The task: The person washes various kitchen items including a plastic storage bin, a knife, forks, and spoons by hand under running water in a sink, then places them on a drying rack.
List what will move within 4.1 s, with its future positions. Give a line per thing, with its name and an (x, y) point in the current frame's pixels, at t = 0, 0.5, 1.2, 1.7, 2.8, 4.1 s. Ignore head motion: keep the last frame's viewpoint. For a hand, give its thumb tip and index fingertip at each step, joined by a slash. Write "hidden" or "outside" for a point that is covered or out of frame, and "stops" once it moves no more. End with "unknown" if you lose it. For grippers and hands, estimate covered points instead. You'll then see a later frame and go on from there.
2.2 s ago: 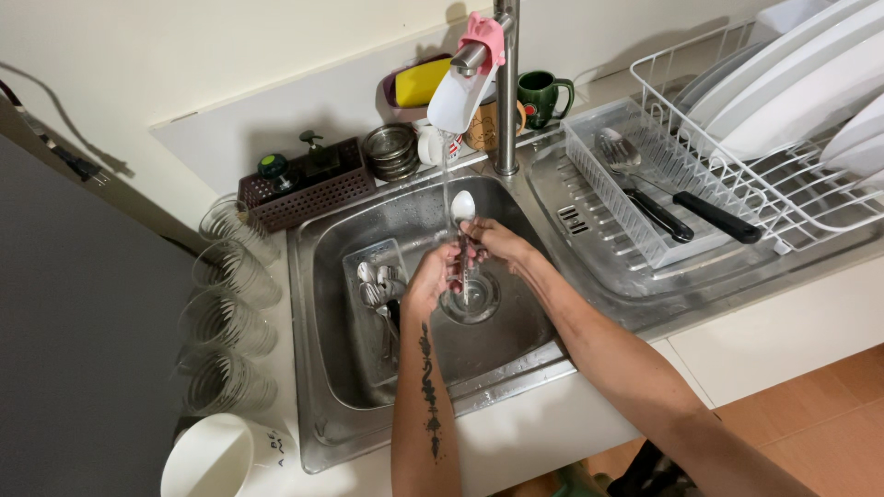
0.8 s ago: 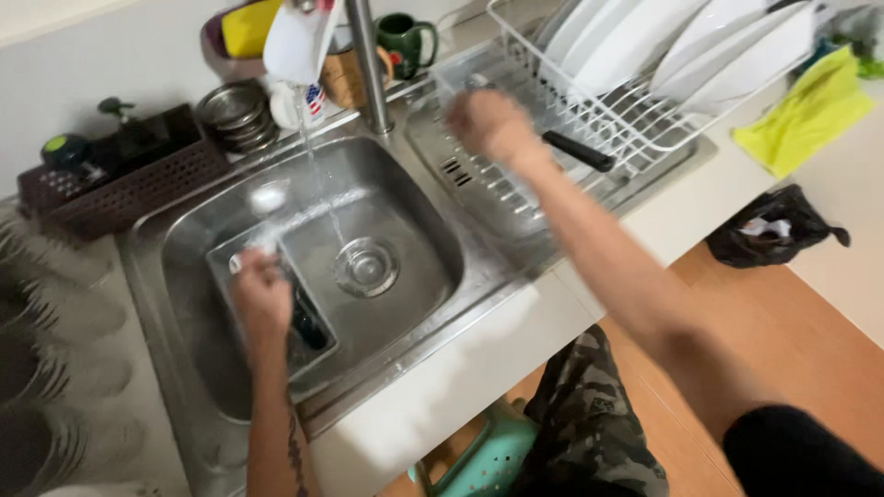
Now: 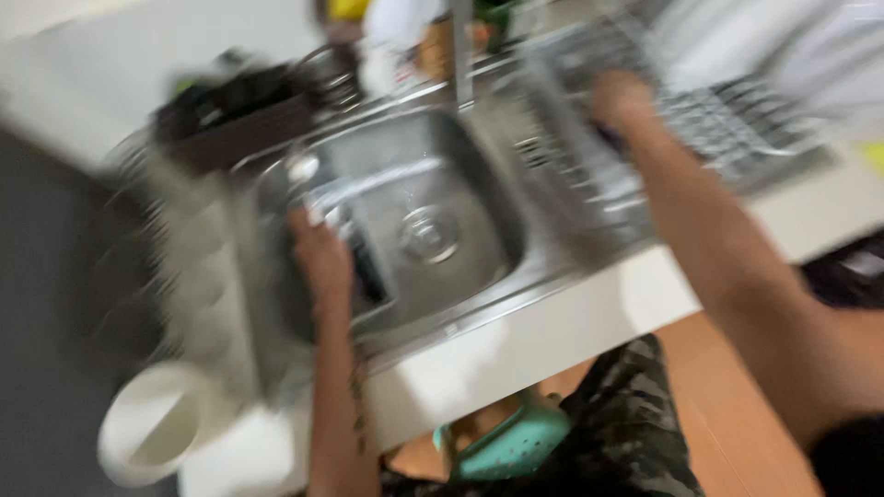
clear plastic basket: (345, 262) (345, 262) (345, 262) (342, 249) (365, 238) (419, 233)
metal spoon: (598, 91) (618, 98) hidden hidden hidden hidden
metal spoon: (304, 191) (302, 187) (323, 225) hidden hidden hidden
bunch of cutlery: (354, 255) (354, 255) (354, 255) (342, 244) (322, 243) (330, 266)
left hand: (326, 234)/(315, 212) (311, 222)/(308, 205) (340, 233)/(321, 246) (363, 248)/(339, 251) (354, 237)/(343, 240) (362, 186)/(359, 216)
right hand: (599, 107)/(604, 105) (606, 72)/(622, 68) (362, 256)/(367, 245) (386, 243)/(379, 248) (340, 242)/(365, 191) (423, 199)/(426, 197)

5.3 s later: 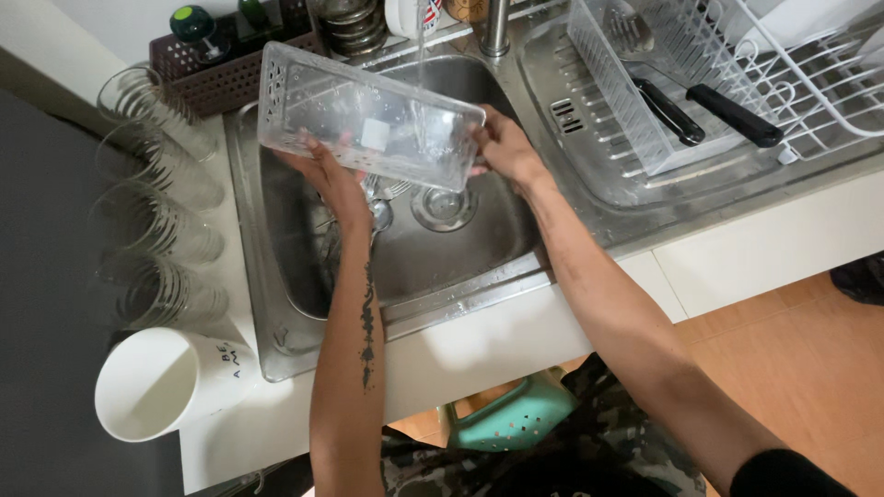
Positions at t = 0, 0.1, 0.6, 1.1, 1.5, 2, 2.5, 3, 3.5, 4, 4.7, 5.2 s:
clear plastic basket: (373, 119) (378, 118) (414, 108) (433, 110) (415, 89) (410, 115) (382, 162) (412, 131) (446, 133) (455, 144) (428, 120) (424, 117)
left hand: (317, 137)/(270, 144) (316, 137)/(276, 151) (324, 162)/(335, 155) (351, 168)/(361, 165) (333, 159)/(336, 148) (314, 161)/(311, 145) (278, 162)/(277, 159) (314, 169)/(311, 159) (370, 174)/(370, 170) (385, 176)/(387, 183) (345, 161)/(335, 147) (329, 148)/(318, 123)
right hand: (466, 128)/(458, 114) (467, 110)/(464, 99) (502, 79)/(506, 53) (517, 76)/(520, 31) (514, 78)/(507, 42) (517, 80)/(513, 74) (477, 167)/(482, 175) (510, 92)/(511, 86) (560, 72)/(513, 71) (561, 63)/(524, 69) (533, 68)/(525, 71) (526, 80)/(534, 63)

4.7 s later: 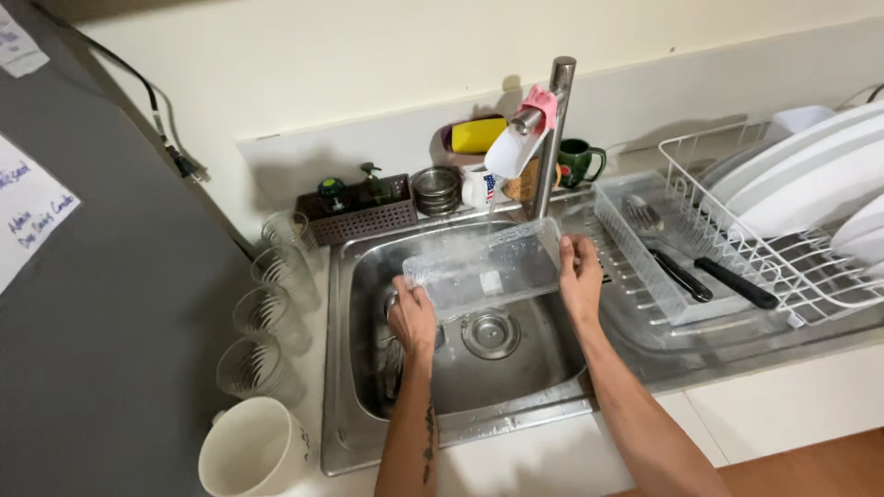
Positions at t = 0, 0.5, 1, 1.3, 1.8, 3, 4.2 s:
clear plastic basket: (483, 269) (482, 266) (470, 295) (485, 311) (492, 294) (489, 288) (496, 282)
left hand: (414, 293)/(407, 282) (407, 282)/(402, 263) (403, 292)/(403, 283) (428, 283)/(432, 270) (503, 295)/(451, 264) (485, 302)/(461, 254) (475, 272)/(446, 252)
right hand: (567, 240)/(561, 242) (561, 248)/(567, 237) (508, 273)/(518, 272) (497, 333)/(499, 298) (494, 325)/(520, 292) (491, 295)/(497, 254) (497, 249)/(505, 232)

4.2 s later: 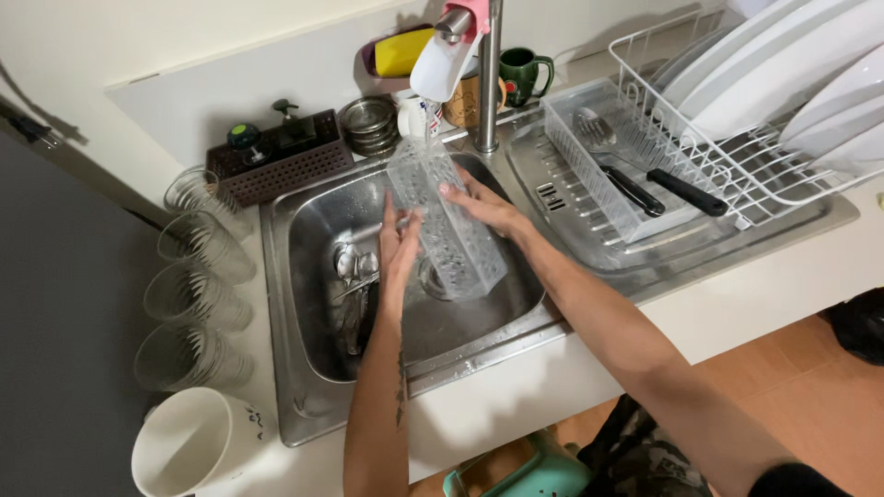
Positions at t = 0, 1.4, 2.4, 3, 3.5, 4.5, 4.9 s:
clear plastic basket: (445, 218) (430, 216) (459, 226) (450, 227) (437, 198) (426, 198) (426, 197)
left hand: (419, 211)/(386, 192) (420, 235)/(418, 223) (439, 236)/(430, 219) (466, 258)/(430, 224) (435, 248)/(409, 215) (432, 242)/(399, 209) (429, 241)/(395, 208)
right hand: (442, 182)/(450, 161) (438, 169)/(438, 146) (475, 152)/(466, 150) (477, 159)/(466, 173) (459, 153)/(447, 142) (434, 165)/(426, 150) (437, 163)/(427, 153)

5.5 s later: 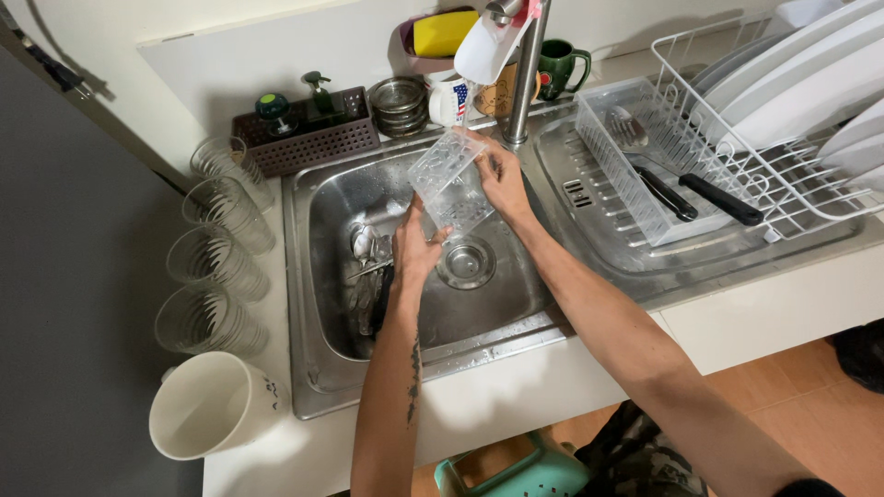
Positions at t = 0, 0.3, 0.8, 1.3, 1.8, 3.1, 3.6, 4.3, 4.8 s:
clear plastic basket: (452, 184) (452, 182) (421, 184) (500, 214) (470, 247) (549, 199) (570, 155) (577, 182) (585, 182)
metal fork: (374, 268) (374, 268) (374, 268) (374, 268) (374, 268) (374, 268) (374, 268) (374, 268) (391, 259)
left hand: (452, 232)/(420, 194) (450, 231)/(420, 194) (418, 207)/(410, 205) (450, 221)/(460, 237) (418, 268)/(416, 266) (340, 223)/(348, 217) (372, 222)/(373, 224) (379, 230)/(380, 228) (364, 268)/(367, 267)
right hand: (466, 147)/(455, 132) (471, 146)/(460, 133) (460, 183)/(462, 162) (490, 208)/(489, 184) (500, 258)/(493, 240) (602, 223)/(604, 178) (626, 195)/(628, 159) (594, 199)/(606, 171) (579, 265)/(580, 224)

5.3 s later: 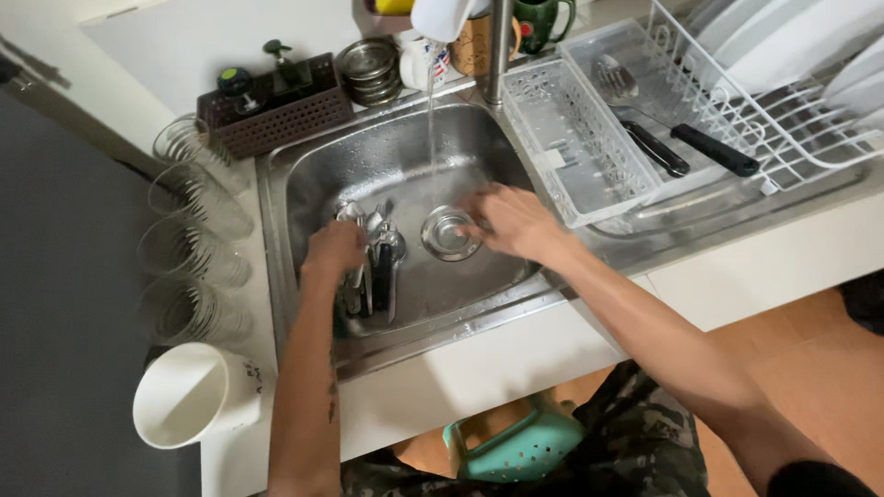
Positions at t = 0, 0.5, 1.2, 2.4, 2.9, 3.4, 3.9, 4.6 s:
metal fork: (367, 228) (453, 191) (570, 162) (557, 151) stops
metal fork: hidden hidden hidden (409, 226) (454, 217) (448, 195) (444, 203) (436, 205)
left hand: (357, 253)/(358, 251) (458, 230)/(451, 236) (366, 249)/(368, 252) (408, 203)/(410, 202) (460, 203)/(455, 207) (454, 195)/(461, 194) (455, 223)/(455, 227) (441, 208)/(441, 212)
right hand: (460, 232)/(467, 219) (441, 173)/(445, 141) (560, 137)/(556, 109) (439, 173)/(432, 171) (434, 161)/(441, 166) (441, 152)/(443, 142) (445, 183)/(449, 173) (449, 155)/(449, 160)

